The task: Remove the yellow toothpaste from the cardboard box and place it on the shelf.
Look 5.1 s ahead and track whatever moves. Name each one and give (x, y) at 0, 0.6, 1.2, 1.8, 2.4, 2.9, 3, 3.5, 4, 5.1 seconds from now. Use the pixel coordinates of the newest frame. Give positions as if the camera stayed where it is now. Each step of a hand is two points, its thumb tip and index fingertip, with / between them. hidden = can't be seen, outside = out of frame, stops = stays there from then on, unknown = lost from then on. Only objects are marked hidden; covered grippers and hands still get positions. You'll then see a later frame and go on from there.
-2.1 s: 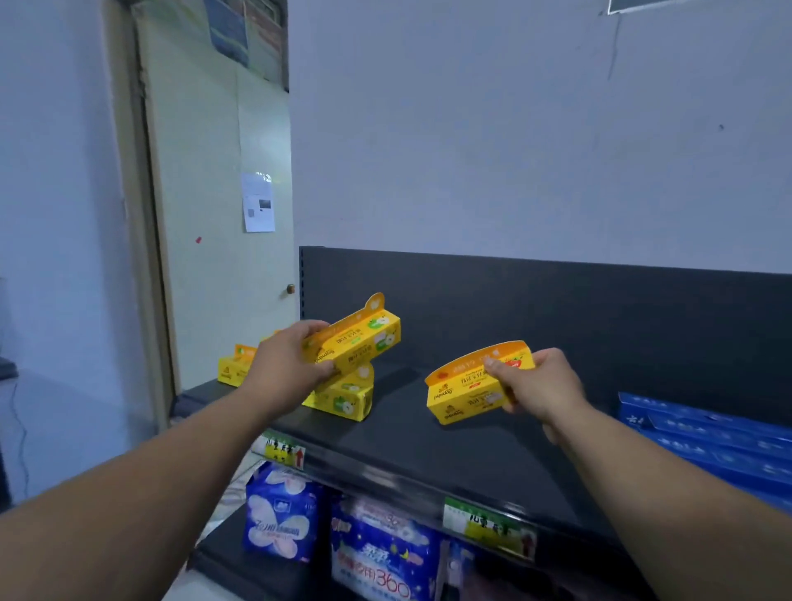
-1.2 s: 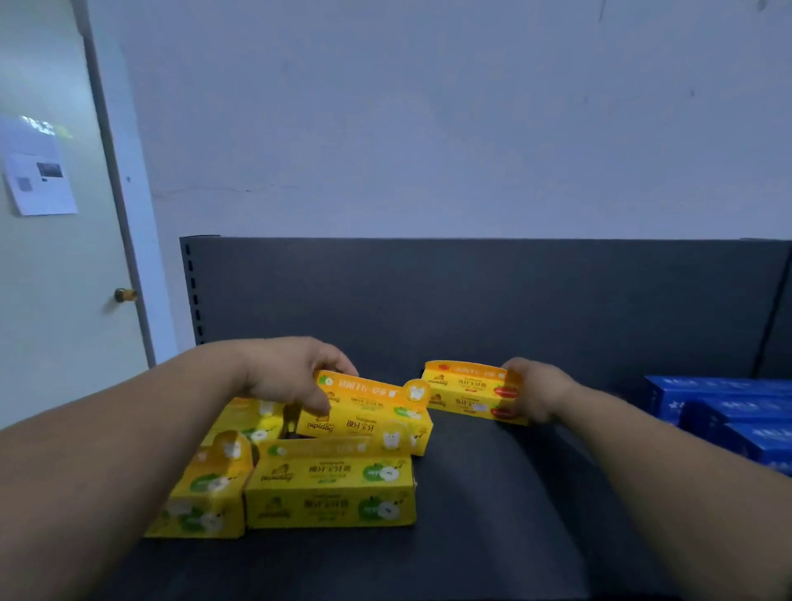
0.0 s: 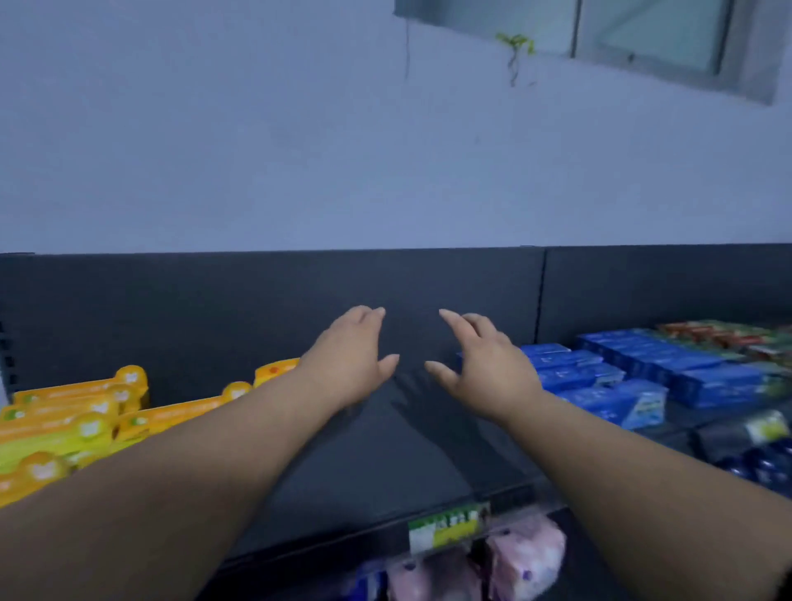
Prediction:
left hand: (398, 352)/(380, 302) outside outside outside outside outside outside outside outside outside
right hand: (426, 358)/(444, 304) outside outside outside outside outside outside outside outside outside

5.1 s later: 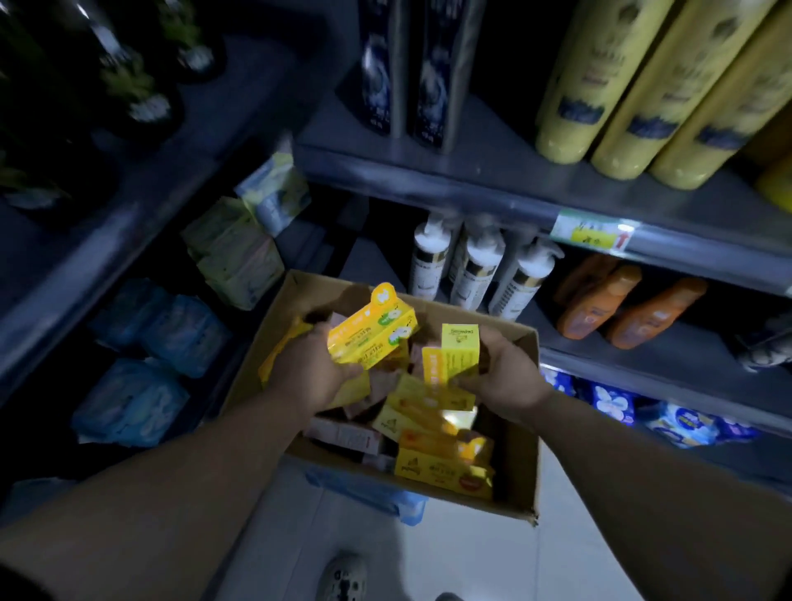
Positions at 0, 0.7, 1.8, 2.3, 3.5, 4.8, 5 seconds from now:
yellow toothpaste box with green apple: (371, 331) (103, 234) hidden hidden hidden hidden hidden
yellow toothpaste box with green apple: (454, 356) (371, 168) hidden hidden hidden hidden hidden
left hand: (363, 365)/(340, 335) (131, 285)/(51, 315) unknown
right hand: (451, 380)/(456, 337) (367, 255)/(375, 131) unknown

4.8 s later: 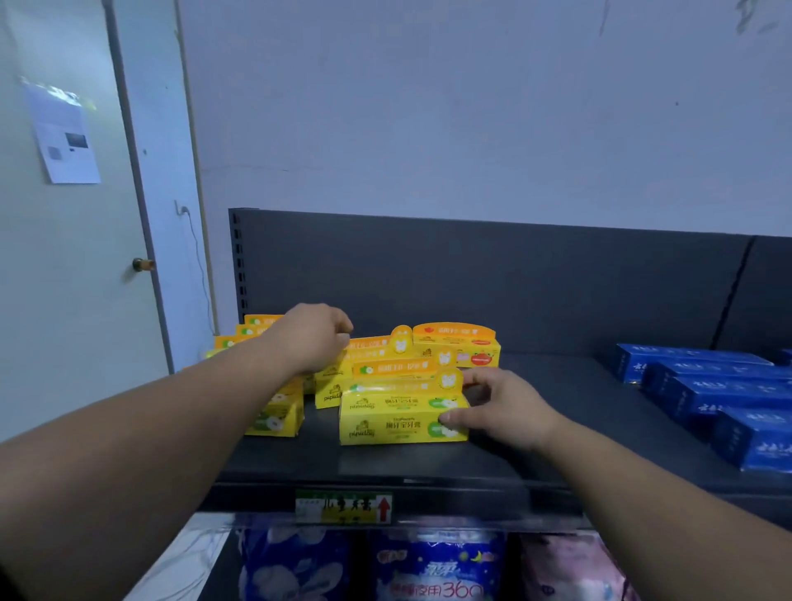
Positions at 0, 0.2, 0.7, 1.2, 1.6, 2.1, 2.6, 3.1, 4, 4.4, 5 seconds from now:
yellow toothpaste box with green apple: (346, 378) (348, 374) (356, 359) (340, 359) stops
yellow toothpaste box with green apple: (402, 373) (402, 373) (362, 373) (338, 378) stops
yellow toothpaste box with green apple: (403, 415) (403, 414) (362, 414) (400, 425) stops
left hand: (347, 329)/(351, 321) (336, 347)/(336, 328) (299, 368)/(305, 337) (445, 342)/(428, 306) outside/(777, 347) unknown
right hand: (439, 424)/(444, 397) (433, 425)/(449, 341) (381, 433)/(398, 347) (496, 361)/(526, 316) outside unknown

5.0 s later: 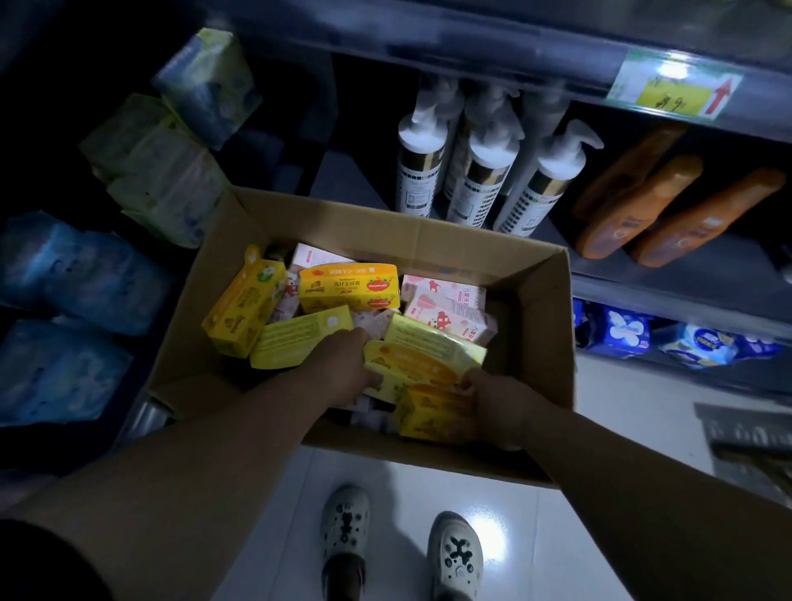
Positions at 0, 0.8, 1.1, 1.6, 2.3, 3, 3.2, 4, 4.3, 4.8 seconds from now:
yellow toothpaste box with red strawberry: (406, 371) (392, 343) (297, 291) hidden hidden hidden hidden hidden hidden hidden
yellow toothpaste box with red strawberry: (439, 415) (457, 389) (447, 359) hidden hidden hidden hidden hidden hidden hidden
left hand: (382, 375)/(374, 347) (374, 358)/(361, 324) (270, 317)/(227, 254) unknown
right hand: (450, 426)/(459, 387) (460, 351)/(443, 340) (440, 280)/(428, 292) unknown

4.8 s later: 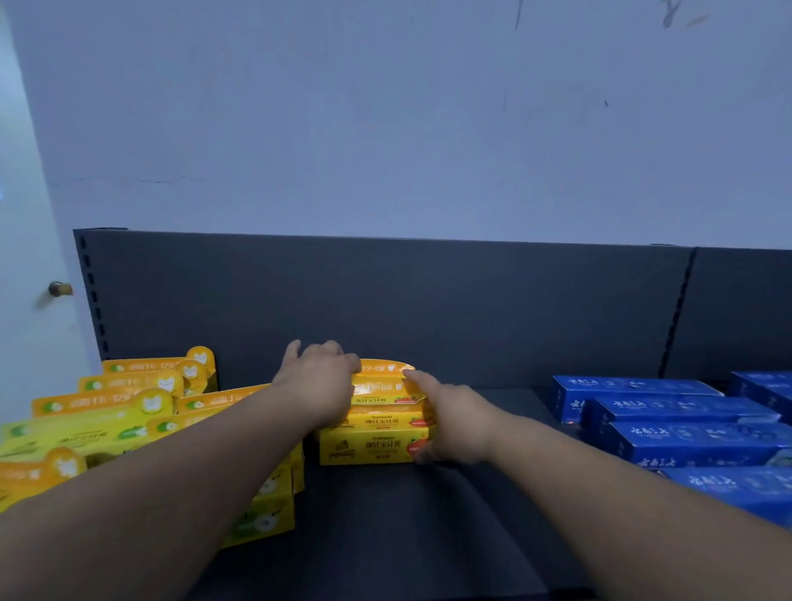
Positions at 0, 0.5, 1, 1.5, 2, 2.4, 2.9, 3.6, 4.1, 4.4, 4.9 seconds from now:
yellow toothpaste box with red strawberry: (377, 394) (430, 410) stops
yellow toothpaste box with red strawberry: (376, 437) (428, 445) stops
left hand: (343, 381)/(361, 356) (450, 372)/(439, 329) outside unknown
right hand: (412, 458)/(406, 362) (494, 414)/(501, 337) outside unknown

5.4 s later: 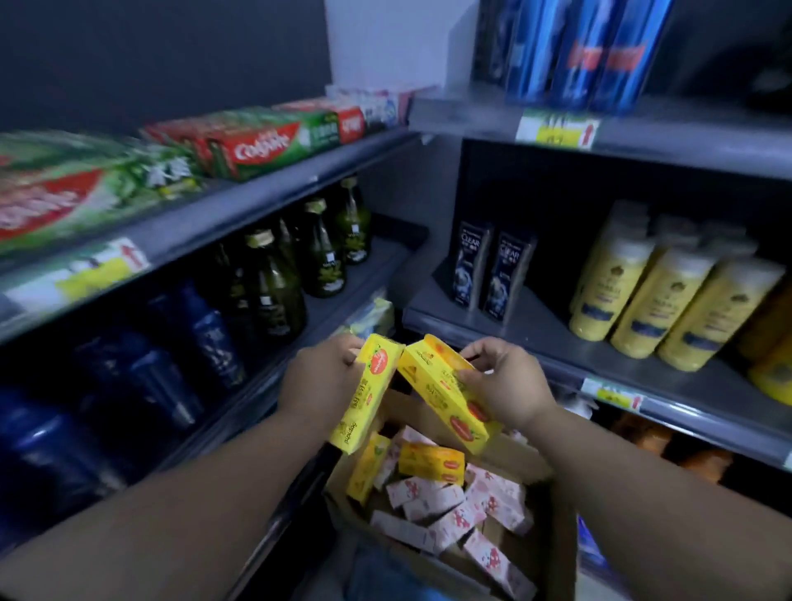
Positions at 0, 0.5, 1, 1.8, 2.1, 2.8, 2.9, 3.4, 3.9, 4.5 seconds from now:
yellow toothpaste box with red strawberry: (366, 393) (160, 471) hidden hidden hidden hidden hidden hidden hidden hidden
yellow toothpaste box with red strawberry: (448, 393) (330, 413) hidden hidden hidden hidden hidden hidden hidden hidden
left hand: (358, 358)/(370, 351) (131, 404)/(140, 368) unknown
right hand: (461, 373)/(461, 366) (339, 369)/(348, 361) unknown

